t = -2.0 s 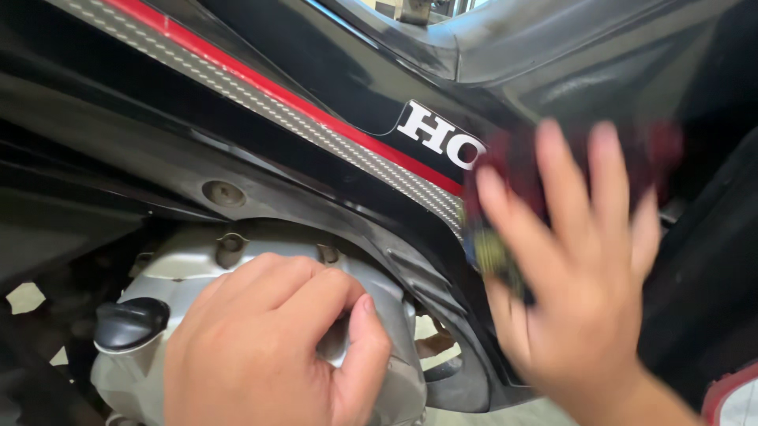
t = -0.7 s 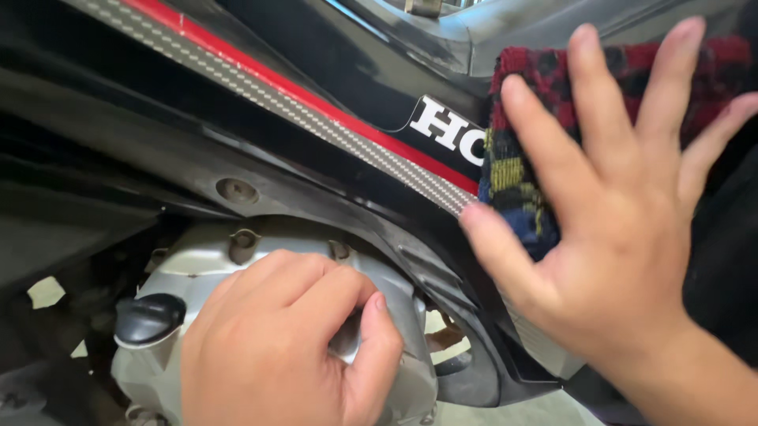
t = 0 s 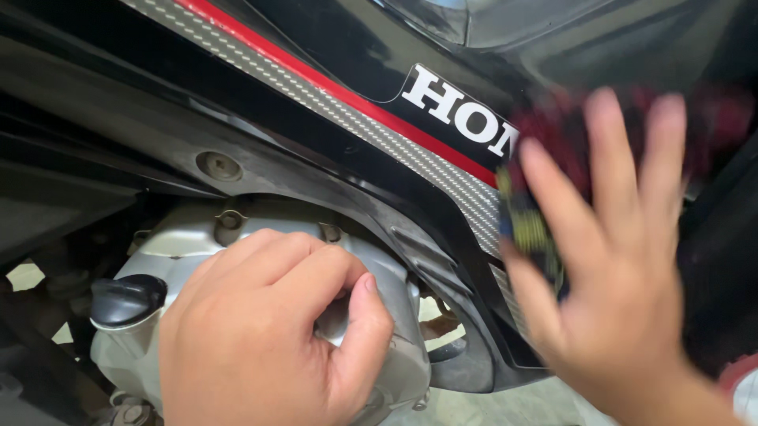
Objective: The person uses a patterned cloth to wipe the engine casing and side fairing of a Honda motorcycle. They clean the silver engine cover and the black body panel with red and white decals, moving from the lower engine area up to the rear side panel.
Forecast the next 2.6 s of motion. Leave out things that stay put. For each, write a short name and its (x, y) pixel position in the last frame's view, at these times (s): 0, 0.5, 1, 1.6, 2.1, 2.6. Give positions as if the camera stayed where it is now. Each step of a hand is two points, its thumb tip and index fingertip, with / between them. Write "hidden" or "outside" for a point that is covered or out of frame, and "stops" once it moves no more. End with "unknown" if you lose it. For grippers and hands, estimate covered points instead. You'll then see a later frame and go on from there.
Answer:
multicolored patterned cloth: (598, 172) (598, 101) (602, 155) (599, 203) (587, 238) (566, 286)
right hand: (511, 249)/(530, 157) (485, 187)/(509, 67) (523, 189)/(520, 107) (524, 250)/(562, 147) (514, 289)/(539, 231) (494, 347)/(509, 287)

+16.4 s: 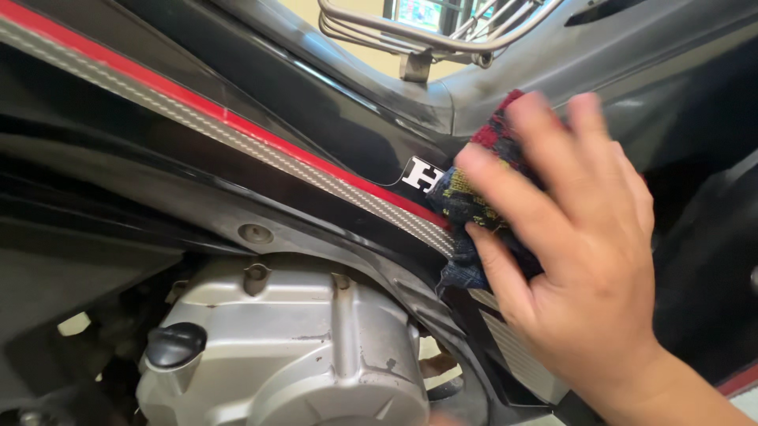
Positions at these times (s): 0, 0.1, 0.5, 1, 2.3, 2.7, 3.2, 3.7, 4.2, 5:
multicolored patterned cloth: (521, 195) (535, 215) (539, 305) (543, 329) (539, 315) (516, 169) (533, 206) (533, 298) (530, 337) (517, 196)
right hand: (484, 237)/(478, 174) (479, 269)/(497, 187) (494, 347)/(486, 283) (481, 374)/(505, 327) (496, 372)/(499, 310) (476, 254)/(476, 148) (496, 294)/(497, 199) (490, 360)/(481, 297) (483, 387)/(487, 329) (478, 282)/(467, 192)

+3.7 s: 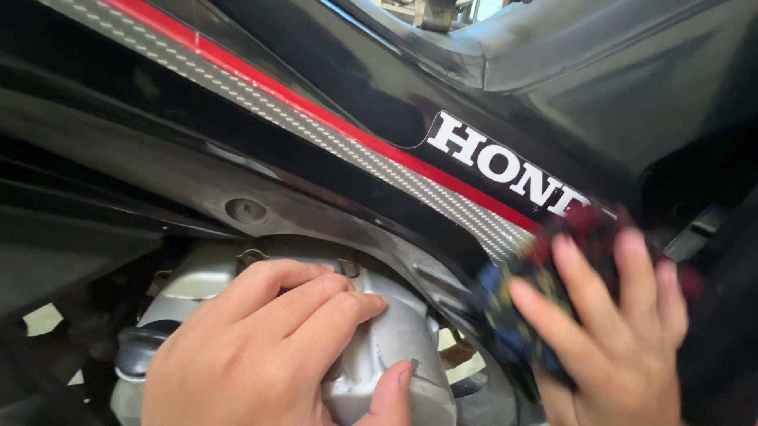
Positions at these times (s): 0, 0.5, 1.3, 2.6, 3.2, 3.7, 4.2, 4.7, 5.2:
multicolored patterned cloth: (580, 286) (572, 330) (574, 164) (568, 197) (561, 220) (575, 302) (570, 308) (587, 261) (568, 173)
left hand: (402, 366)/(378, 314) (402, 365)/(377, 311) (400, 365)/(376, 313) (398, 349)/(377, 308) (398, 355)/(376, 309) (403, 353)/(379, 308) (401, 357)/(380, 310) (407, 359)/(384, 306) (402, 371)/(384, 305)
right hand: (528, 357)/(517, 285) (518, 386)/(522, 322) (520, 268)/(512, 160) (516, 300)/(504, 198) (519, 314)/(493, 223) (515, 369)/(515, 291) (518, 372)/(520, 296) (525, 344)/(532, 260) (540, 266)/(507, 177)

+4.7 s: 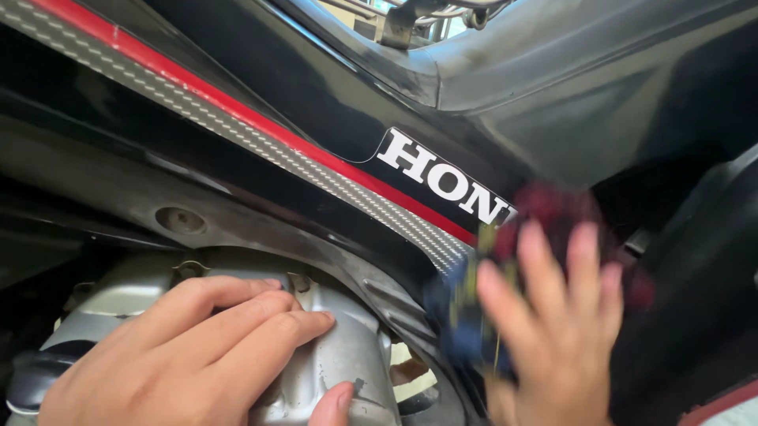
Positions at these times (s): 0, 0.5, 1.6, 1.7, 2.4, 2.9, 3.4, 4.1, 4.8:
multicolored patterned cloth: (533, 282) (514, 197) (504, 156) (502, 178) (523, 284) (498, 193) (510, 141) (510, 187) (525, 252)
left hand: (350, 387)/(329, 328) (344, 399)/(330, 328) (340, 384)/(325, 327) (341, 394)/(324, 329) (345, 392)/(328, 329) (340, 386)/(323, 331) (340, 383)/(323, 327) (331, 385)/(318, 330) (333, 377)/(316, 328)
right hand: (474, 364)/(482, 279) (488, 287)/(457, 198) (465, 268)/(446, 152) (462, 273)/(449, 174) (467, 367)/(476, 284) (435, 297)/(438, 189) (442, 234)/(448, 134) (443, 275)/(458, 177) (454, 325)/(479, 245)

